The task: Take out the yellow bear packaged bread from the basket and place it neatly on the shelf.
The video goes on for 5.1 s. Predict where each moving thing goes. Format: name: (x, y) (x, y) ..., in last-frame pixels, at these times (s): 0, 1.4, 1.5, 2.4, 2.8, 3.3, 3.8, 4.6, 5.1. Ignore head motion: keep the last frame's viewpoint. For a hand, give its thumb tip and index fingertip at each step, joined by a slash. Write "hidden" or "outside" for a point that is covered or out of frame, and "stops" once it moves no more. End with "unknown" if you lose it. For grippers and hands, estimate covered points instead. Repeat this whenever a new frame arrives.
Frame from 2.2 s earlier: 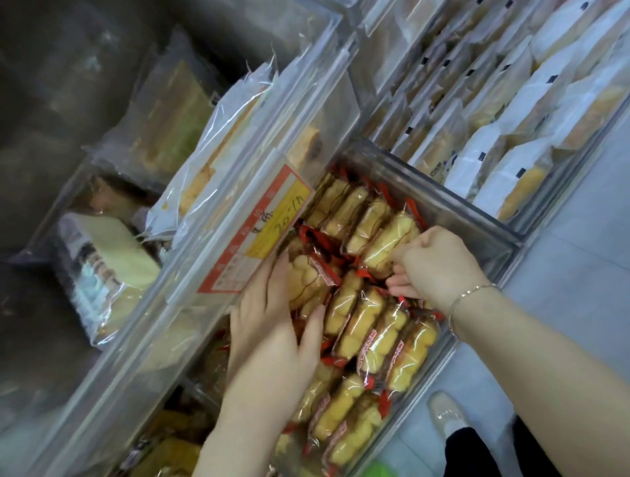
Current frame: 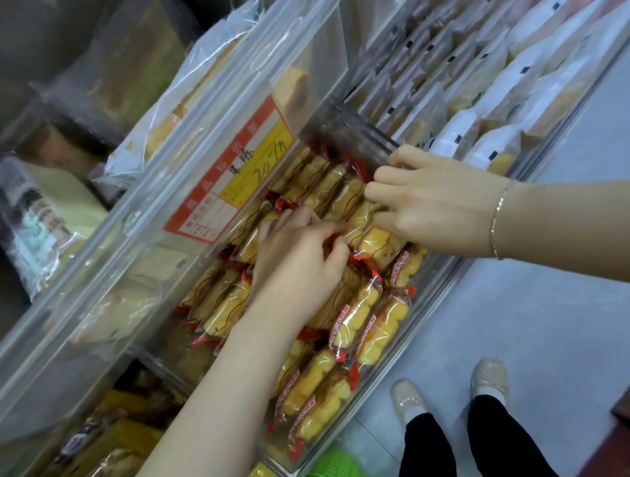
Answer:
yellow bear bread packet with red ends: hidden outside outside outside outside outside outside (339, 381) (428, 242)
yellow bear bread packet with red ends: (377, 244) hidden hidden hidden hidden hidden hidden hidden (368, 212)
left hand: (345, 229)/(346, 216) outside outside outside outside outside unknown
right hand: (408, 197)/(408, 211) outside outside outside outside unknown

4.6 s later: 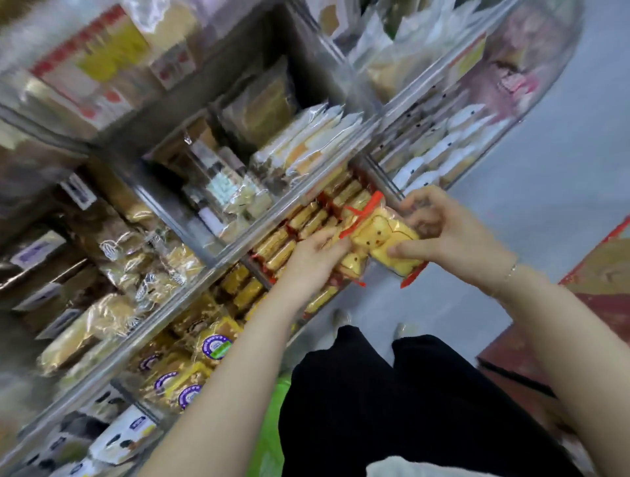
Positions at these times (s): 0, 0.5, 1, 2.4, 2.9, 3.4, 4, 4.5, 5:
yellow bear bread packet with red ends: (349, 258) (387, 220) (378, 214) (367, 213) stops
yellow bear bread packet with red ends: (386, 239) (442, 266) (452, 246) (372, 220) (373, 224) (368, 228) (378, 221) (374, 224) (372, 227)
left hand: (352, 232)/(357, 236) (393, 224)/(374, 212) (387, 213)/(369, 205) (358, 228)/(354, 213) (358, 230)/(362, 225) (357, 217)/(352, 216) (369, 225)/(358, 222) (361, 230)/(366, 218) (372, 235)/(360, 236)
right hand: (386, 249)/(392, 217) (444, 273)/(441, 261) (461, 251)/(455, 233) (388, 219)/(378, 221) (373, 219)/(360, 213) (375, 233)/(374, 231) (384, 224)/(370, 222) (387, 224)/(386, 231) (387, 209)/(389, 218)

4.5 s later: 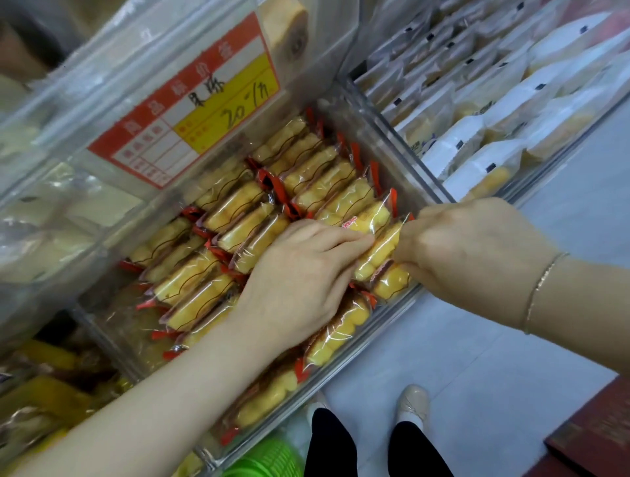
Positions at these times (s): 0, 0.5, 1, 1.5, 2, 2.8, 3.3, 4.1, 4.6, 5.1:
left hand: (354, 260)/(366, 236) (376, 271)/(353, 271) (352, 250)/(346, 256) (362, 258)/(355, 211) (387, 251)/(382, 203) (309, 241)/(273, 195) (305, 265)/(295, 216) (328, 330)/(307, 316) (301, 337)/(299, 319) (296, 252)/(271, 212)
right hand: (409, 251)/(407, 263) (410, 219)/(413, 237) (415, 218)/(416, 232) (399, 254)/(407, 258) (413, 249)/(394, 237) (306, 227)/(285, 185) (319, 221)/(296, 191) (326, 282)/(308, 279) (339, 291)/(343, 307) (292, 246)/(272, 222)

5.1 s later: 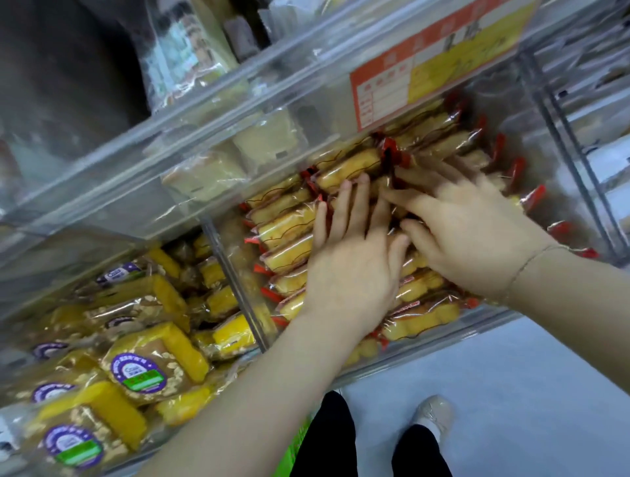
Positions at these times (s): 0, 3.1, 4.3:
left hand: (409, 230)/(389, 183) (283, 275)/(288, 222) (312, 205)/(284, 168)
right hand: (405, 222)/(386, 194) (348, 321)/(351, 311) (335, 189)/(328, 154)

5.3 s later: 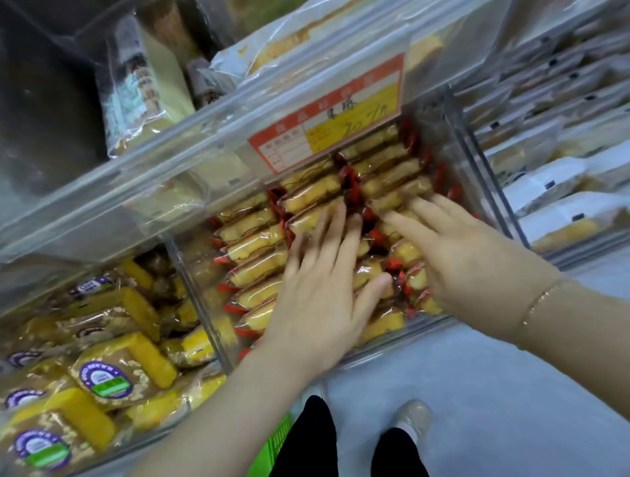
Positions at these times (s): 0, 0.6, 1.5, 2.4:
yellow bear bread packet with red ends: (427, 235) (427, 235) (442, 236) (423, 213)
left hand: (386, 267)/(359, 208) (379, 324)/(385, 282) (419, 267)/(432, 243) (417, 264)/(418, 227)
right hand: (422, 261)/(383, 209) (451, 284)/(407, 242) (458, 290)/(450, 285) (445, 261)/(439, 226)

